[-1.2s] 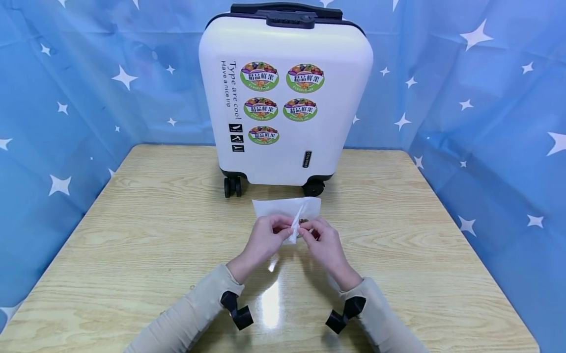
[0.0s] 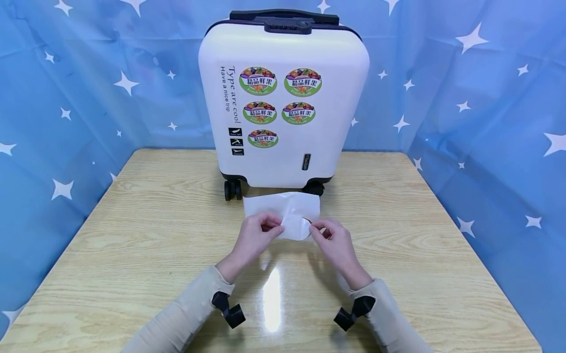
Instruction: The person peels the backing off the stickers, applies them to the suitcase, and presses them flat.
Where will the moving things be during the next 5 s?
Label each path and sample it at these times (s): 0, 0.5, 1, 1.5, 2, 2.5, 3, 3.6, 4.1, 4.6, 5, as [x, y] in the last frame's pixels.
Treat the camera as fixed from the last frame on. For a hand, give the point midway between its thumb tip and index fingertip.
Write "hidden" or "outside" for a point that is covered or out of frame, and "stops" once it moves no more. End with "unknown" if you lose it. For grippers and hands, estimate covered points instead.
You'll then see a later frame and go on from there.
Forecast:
oval fruit sticker: [305, 227] [305, 227] [308, 226] [313, 219] [311, 218] [302, 217] [294, 220] [293, 225] [295, 218] [293, 222] [291, 223]
white backing sheet: [281, 214] [274, 214] [266, 214] [261, 221] [264, 232] stops
left hand: [290, 227] [283, 227] [274, 226] [268, 230] [272, 232] [286, 224] [297, 223] [299, 223] [298, 224] [290, 226] [288, 224]
right hand: [317, 229] [321, 227] [325, 226] [331, 223] [329, 223] [320, 222] [311, 225] [303, 229] [299, 231] [302, 230] [309, 225]

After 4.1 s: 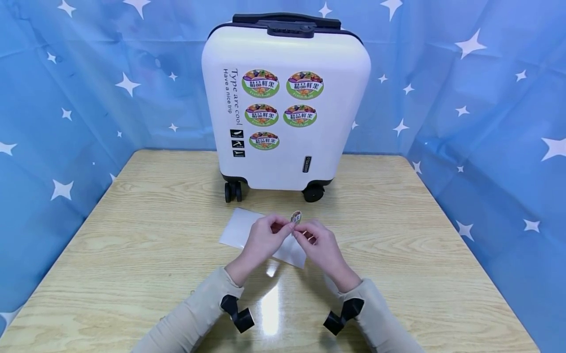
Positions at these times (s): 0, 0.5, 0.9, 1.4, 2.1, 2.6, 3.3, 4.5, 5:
oval fruit sticker: [295, 220] [294, 224] [292, 225] [289, 228] [290, 229] [290, 231] [293, 224] [294, 205] [298, 198]
left hand: [299, 226] [291, 228] [288, 226] [286, 227] [287, 229] [287, 229] [288, 223] [288, 203] [294, 195]
right hand: [300, 233] [303, 232] [309, 227] [311, 227] [309, 228] [310, 228] [313, 226] [314, 206] [319, 198]

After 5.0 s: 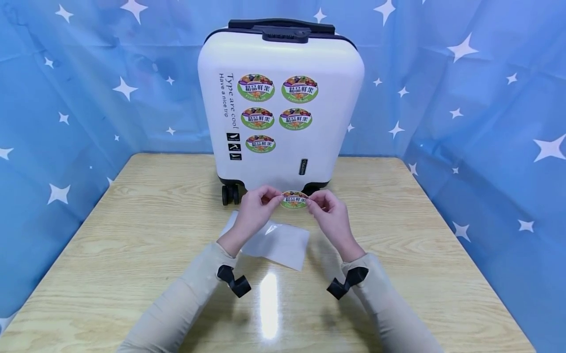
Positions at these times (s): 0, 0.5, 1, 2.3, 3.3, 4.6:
oval fruit sticker: [294, 200] [298, 189] [297, 176] [296, 150] [297, 143] [297, 143]
left hand: [290, 197] [292, 188] [291, 174] [291, 148] [292, 141] [291, 141]
right hand: [315, 199] [319, 188] [317, 176] [316, 150] [317, 142] [320, 144]

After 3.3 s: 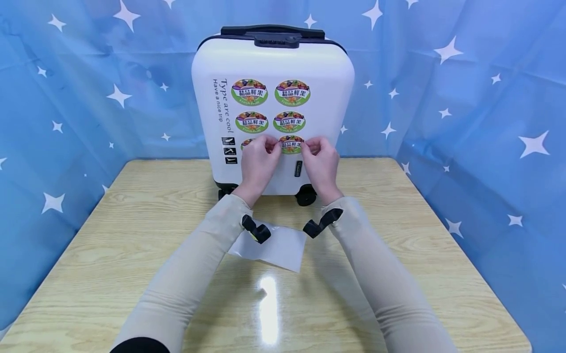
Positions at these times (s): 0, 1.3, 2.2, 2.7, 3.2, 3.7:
left hand: [286, 143] [285, 143] [285, 141] [285, 149] [286, 152] [290, 161]
right hand: [311, 144] [314, 146] [312, 144] [311, 150] [308, 153] [306, 158]

